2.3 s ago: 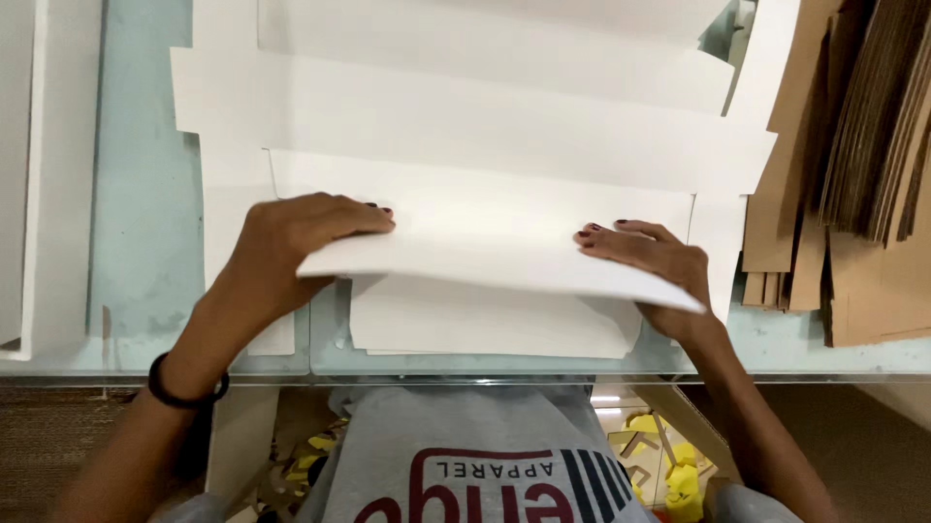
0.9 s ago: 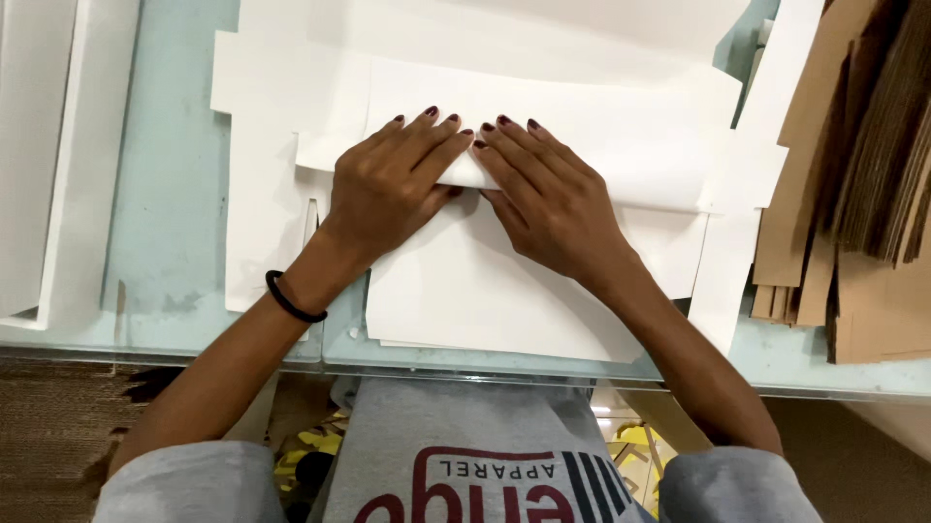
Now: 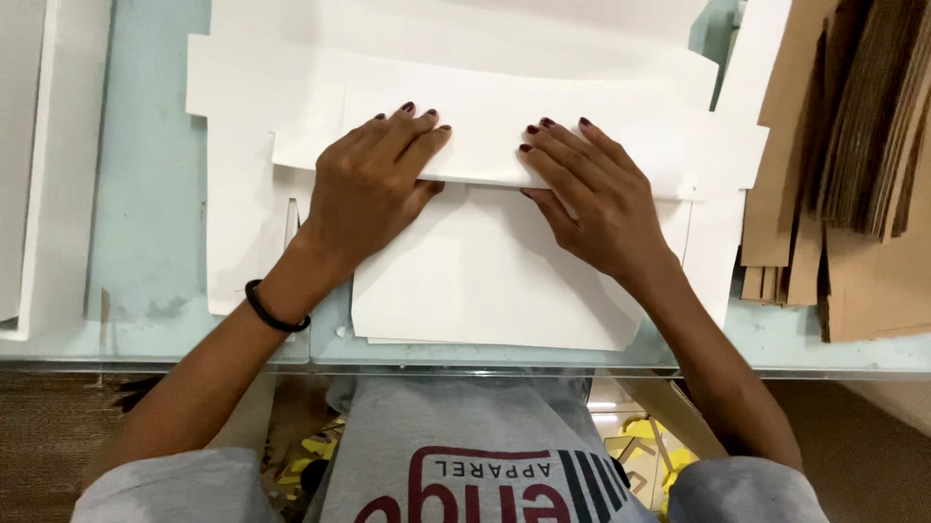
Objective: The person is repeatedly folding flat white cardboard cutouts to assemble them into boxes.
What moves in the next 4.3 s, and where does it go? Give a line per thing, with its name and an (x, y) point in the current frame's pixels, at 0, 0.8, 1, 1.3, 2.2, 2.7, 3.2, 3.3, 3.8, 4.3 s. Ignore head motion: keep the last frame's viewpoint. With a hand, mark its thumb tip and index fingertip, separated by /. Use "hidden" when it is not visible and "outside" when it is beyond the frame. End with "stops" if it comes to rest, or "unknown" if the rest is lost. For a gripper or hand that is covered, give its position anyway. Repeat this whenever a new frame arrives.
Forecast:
left hand: (449, 178)/(448, 130) (517, 172)/(524, 156) (517, 178)/(523, 162) (515, 180)/(520, 167) (403, 223)/(402, 193) (448, 181)/(472, 89) (444, 159)/(444, 144) (447, 172)/(459, 162) (494, 248)/(490, 172) (518, 208)/(484, 174)
right hand: (523, 179)/(520, 149) (575, 187)/(572, 172) (578, 184)/(570, 181) (613, 195)/(606, 189) (597, 232)/(594, 222) (567, 180)/(557, 100) (563, 180)/(578, 177) (567, 193)/(568, 191) (539, 247)/(562, 185) (539, 197)/(550, 186)

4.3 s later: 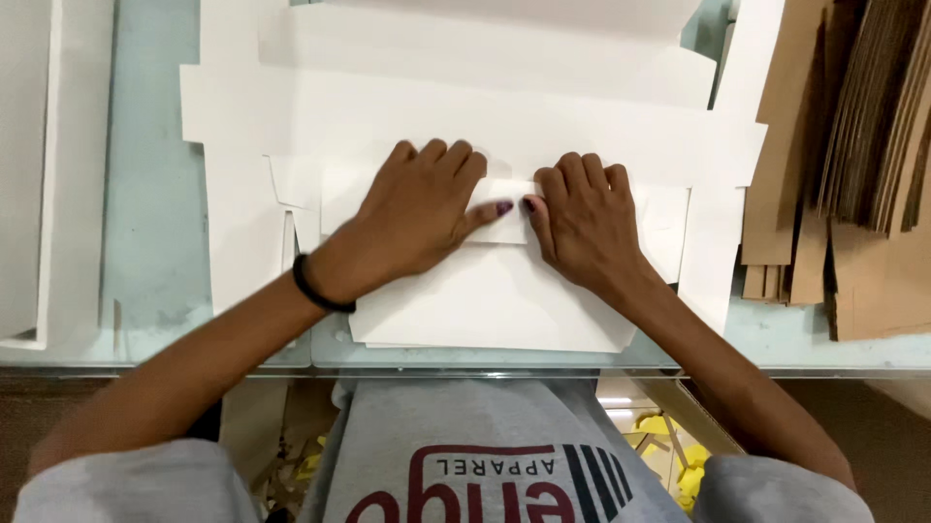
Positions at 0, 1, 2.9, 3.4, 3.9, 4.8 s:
white cardboard box cutout: (477, 126) (474, 131) (490, 126) (531, 120) (500, 108) (523, 115)
left hand: (509, 212)/(478, 178) (536, 147)/(505, 172) (311, 11)/outside unknown
right hand: (533, 200)/(545, 188) (546, 145)/(564, 195) (687, 171)/(692, 149) (665, 266)/(720, 209) unknown

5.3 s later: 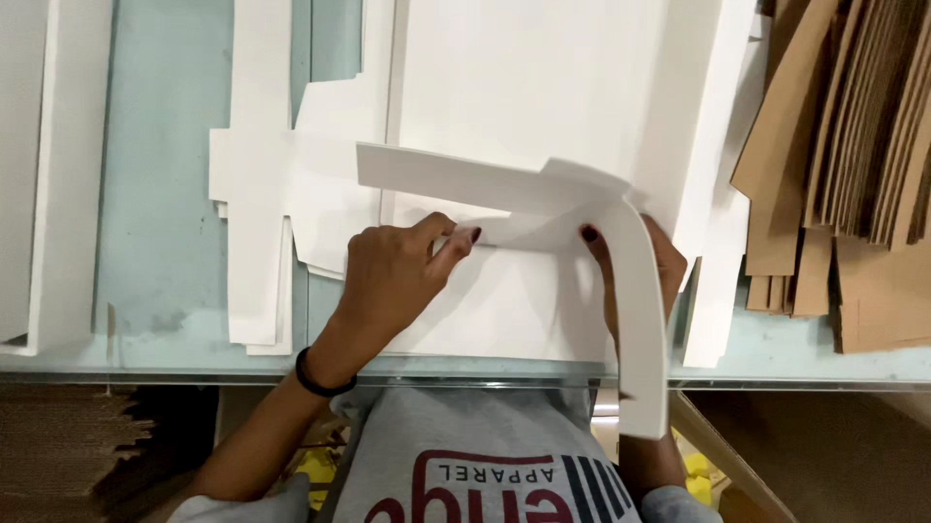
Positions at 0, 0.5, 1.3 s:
white cardboard box cutout: (538, 105) (543, 105) (550, 137)
left hand: (465, 242)/(451, 234) (535, 303)/(553, 232) (540, 283)/(541, 214)
right hand: (577, 221)/(576, 228) (588, 214)/(598, 209) (548, 285)/(539, 242)

